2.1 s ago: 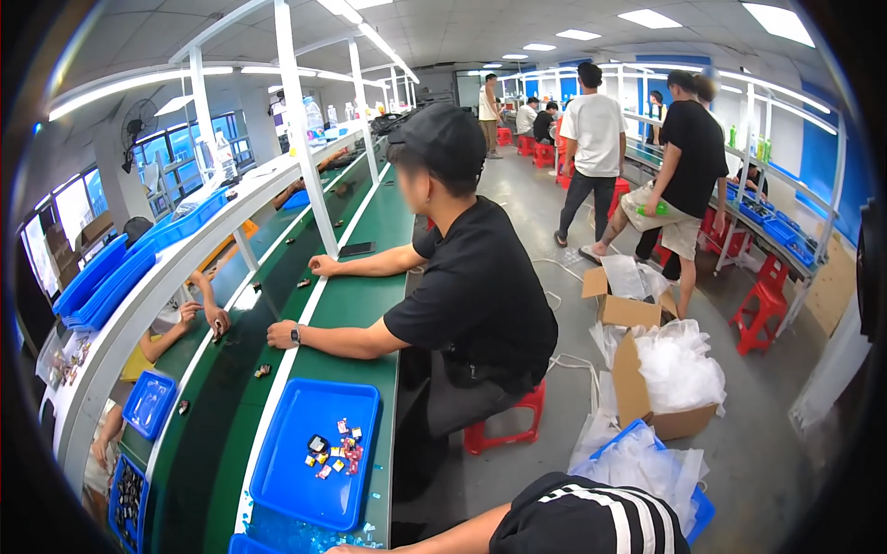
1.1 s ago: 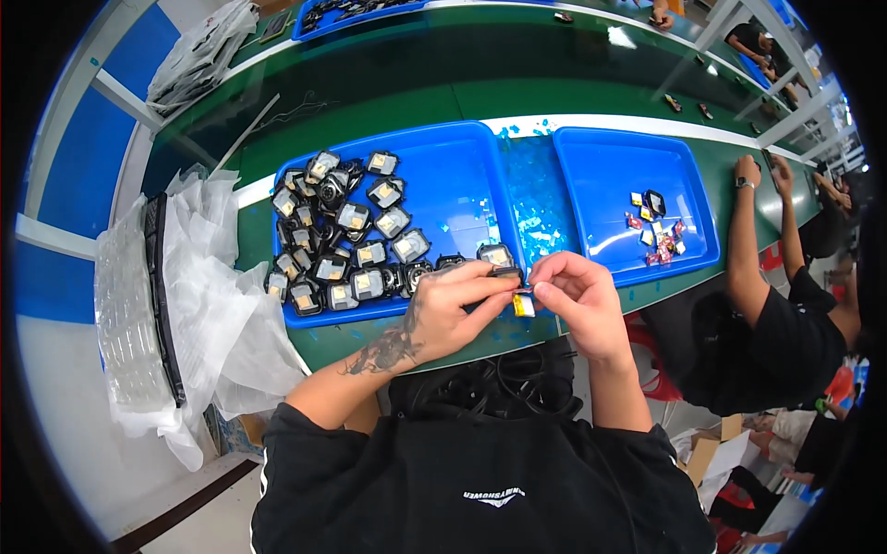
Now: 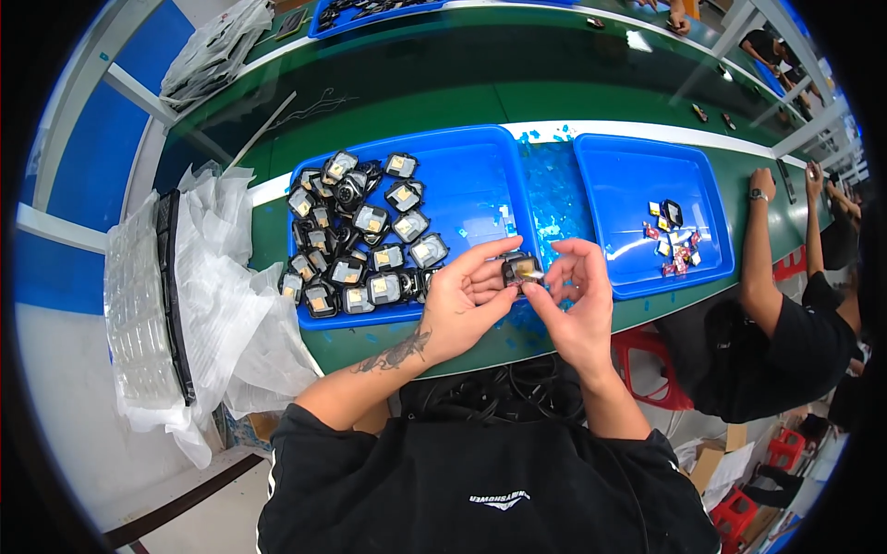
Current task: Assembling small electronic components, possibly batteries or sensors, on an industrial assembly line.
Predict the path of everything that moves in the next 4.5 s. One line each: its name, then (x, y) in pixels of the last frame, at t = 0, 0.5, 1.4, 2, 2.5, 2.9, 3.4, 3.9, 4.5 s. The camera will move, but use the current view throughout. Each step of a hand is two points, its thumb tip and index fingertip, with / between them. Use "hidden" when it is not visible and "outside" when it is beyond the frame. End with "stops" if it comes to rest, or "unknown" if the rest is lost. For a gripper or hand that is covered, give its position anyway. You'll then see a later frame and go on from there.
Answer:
black smartwatch case: (520, 269) (529, 143) (590, 99) stops
black smartwatch case: hidden hidden (425, 194) (436, 228) (448, 227) (449, 225) (456, 218) (485, 250) (476, 241)
red circuit board with battery: (528, 274) (540, 139) (585, 93) stops
red circuit board with battery: hidden hidden hidden hidden hidden (661, 238) (605, 264) (501, 274) (508, 266)
left hand: (513, 292)/(515, 239) (423, 220)/(421, 206) (426, 212)/(407, 174) (439, 223)/(436, 192) (452, 231)/(446, 199) (456, 232)/(451, 198) (468, 235)/(482, 227) (505, 286)/(510, 273) (492, 264)/(495, 262)
right hand: (531, 283)/(555, 247) (542, 162)/(552, 129) (438, 187)/(429, 173) (655, 210)/(654, 201) (655, 229)/(660, 220) (657, 230)/(667, 221) (619, 238)/(627, 232) (509, 265)/(519, 259) (563, 241)/(555, 235)

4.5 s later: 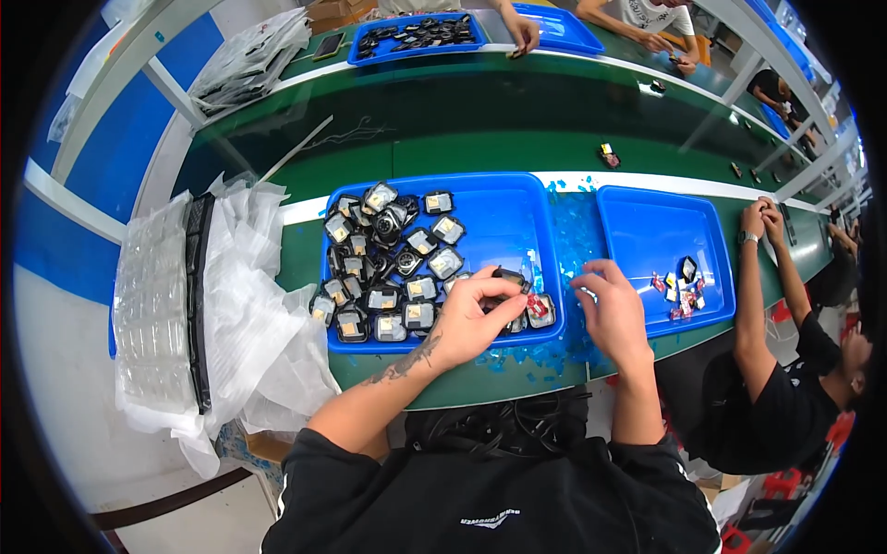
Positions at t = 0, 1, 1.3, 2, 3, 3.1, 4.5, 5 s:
black smartwatch case: (507, 281) (513, 268) (529, 276) (539, 279) (557, 300) (558, 300) (538, 302) (542, 291)
red circuit board with battery: (535, 306) hidden hidden hidden hidden hidden (544, 324) (545, 315)
left hand: (520, 303)/(522, 302) (506, 279)/(502, 241) (520, 293)/(527, 263) (521, 303)/(528, 268) (522, 315)/(534, 282) (522, 316)/(534, 283) (529, 325)/(533, 318) (531, 322)/(543, 290)
right hand: (584, 285)/(578, 279) (544, 298)/(542, 287) (537, 289)/(538, 279) (538, 294)/(542, 286) (541, 302)/(567, 284) (539, 303)/(566, 283) (553, 319)/(560, 295) (549, 313)/(564, 297)

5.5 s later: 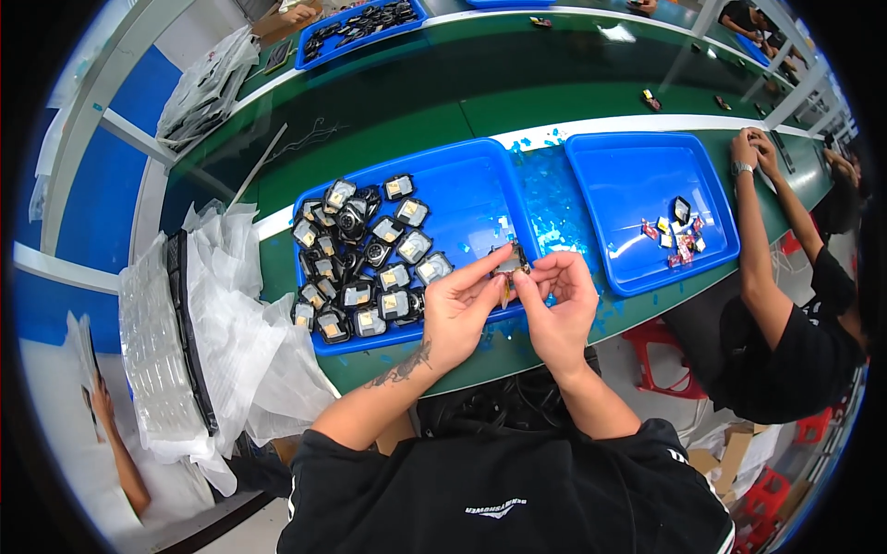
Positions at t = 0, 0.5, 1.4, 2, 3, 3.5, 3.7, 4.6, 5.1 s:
black smartwatch case: (509, 259) (489, 218) (562, 93) stops
black smartwatch case: (399, 187) (399, 187) (402, 188) (431, 221) (513, 257) (501, 273) (500, 270) (508, 272) (499, 267)
red circuit board with battery: (510, 283) (487, 230) (550, 92) stops
red circuit board with battery: hidden hidden hidden hidden (567, 291) (524, 292) (521, 284) (521, 293) (518, 297)
left hand: (499, 285)/(507, 248) (461, 265)/(450, 221) (211, 283)/(194, 197) (420, 209)/(439, 203) (535, 301)/(537, 268) (519, 303)/(521, 287) (517, 299)/(518, 287) (522, 307)/(528, 299) (505, 292)/(520, 275)
right hand: (517, 276)/(537, 265) (513, 214)/(519, 167) (413, 228)/(408, 197) (616, 210)/(617, 201) (598, 275)/(601, 266) (528, 291)/(537, 281) (529, 280)/(540, 274) (531, 292)/(524, 280) (537, 298)/(536, 284)

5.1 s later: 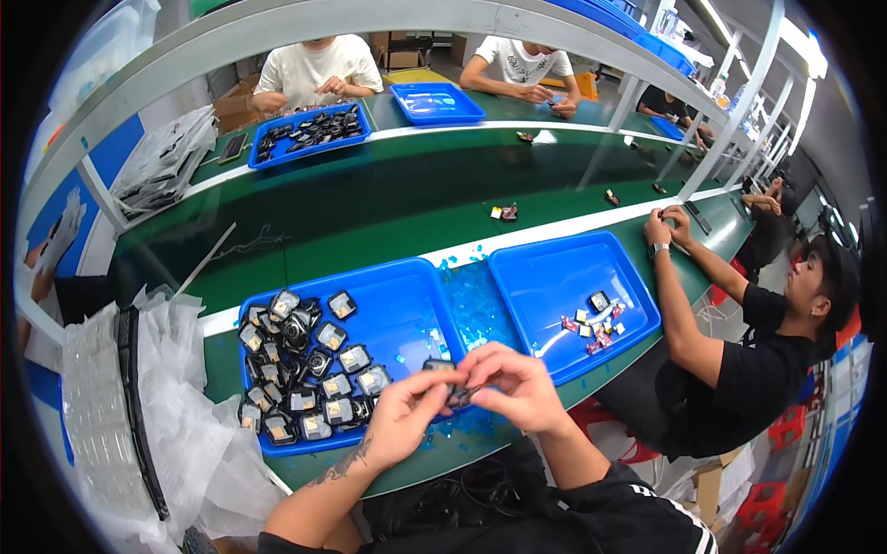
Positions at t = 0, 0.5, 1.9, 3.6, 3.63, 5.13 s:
black smartwatch case: (439, 368) (437, 348) (435, 348) (442, 359) (443, 358) (450, 359)
red circuit board with battery: (457, 395) (446, 380) (451, 381) hidden hidden (453, 390)
left hand: (445, 390)/(458, 375) (436, 366)/(442, 333) (431, 377)/(451, 352) (449, 389)/(454, 374) (450, 389)/(454, 375) (444, 387)/(442, 340)
right hand: (475, 394)/(473, 382) (451, 365)/(450, 351) (464, 374)/(463, 361) (457, 372)/(459, 362) stops

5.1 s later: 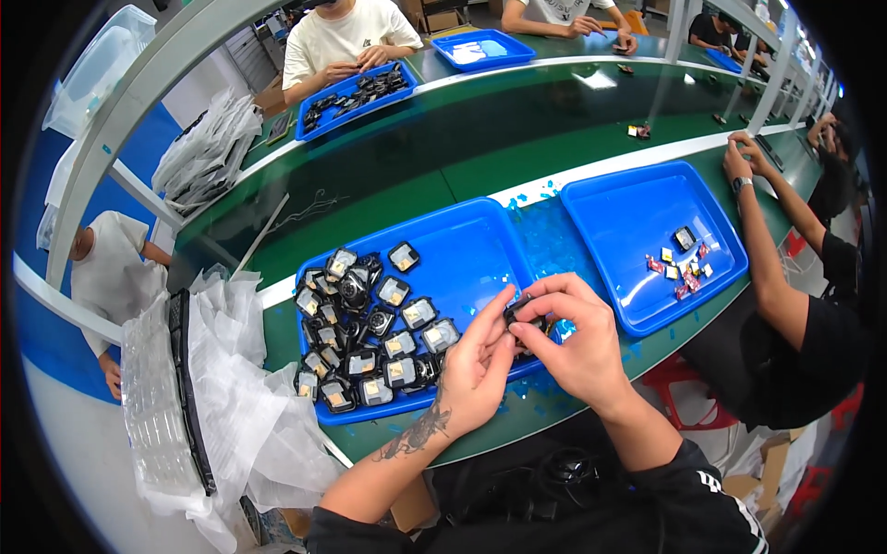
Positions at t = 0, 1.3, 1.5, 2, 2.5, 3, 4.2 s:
black smartwatch case: (518, 312) (534, 316) (527, 316) (492, 314) (485, 321) (505, 317) (498, 302)
red circuit board with battery: (524, 348) (534, 350) (529, 352) (484, 356) (508, 345) (524, 329) (503, 304)
left hand: (514, 344)/(509, 291) (519, 344)/(517, 302) (507, 336)/(501, 299) (481, 311)/(475, 293) (486, 319)/(472, 297) (502, 316)/(499, 292) (507, 311)/(495, 289)
right hand: (521, 328)/(525, 313) (523, 321)/(551, 295) (514, 324)/(534, 293) (504, 374)/(526, 303) (516, 344)/(518, 325) (533, 324)/(541, 279) (518, 315)/(515, 271)

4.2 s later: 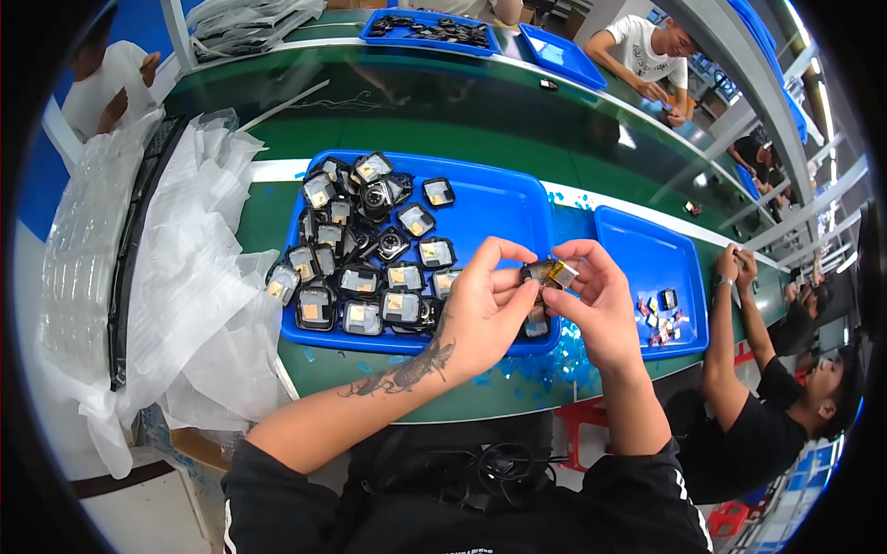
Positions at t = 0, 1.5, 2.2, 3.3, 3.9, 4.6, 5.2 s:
black smartwatch case: (541, 273) (637, 176) stops
black smartwatch case: (438, 193) (428, 195) (537, 296) (554, 302) (542, 299) (553, 312) (558, 328)
red circuit board with battery: (557, 276) (636, 170) stops
red circuit board with battery: hidden hidden hidden (556, 335) (556, 318) (562, 346) (562, 369)
left hand: (535, 286)/(531, 261) (518, 331)/(544, 304) (517, 289)/(506, 276) (547, 351)/(550, 336) (542, 332)/(549, 322) (545, 350)/(545, 346) (546, 370)/(547, 362)
right hand: (544, 293)/(554, 253) (428, 198)/(435, 174) (668, 305)/(669, 301) (568, 342)/(567, 333) (572, 310)/(564, 317) (582, 346)/(572, 341) (583, 367)/(573, 365)

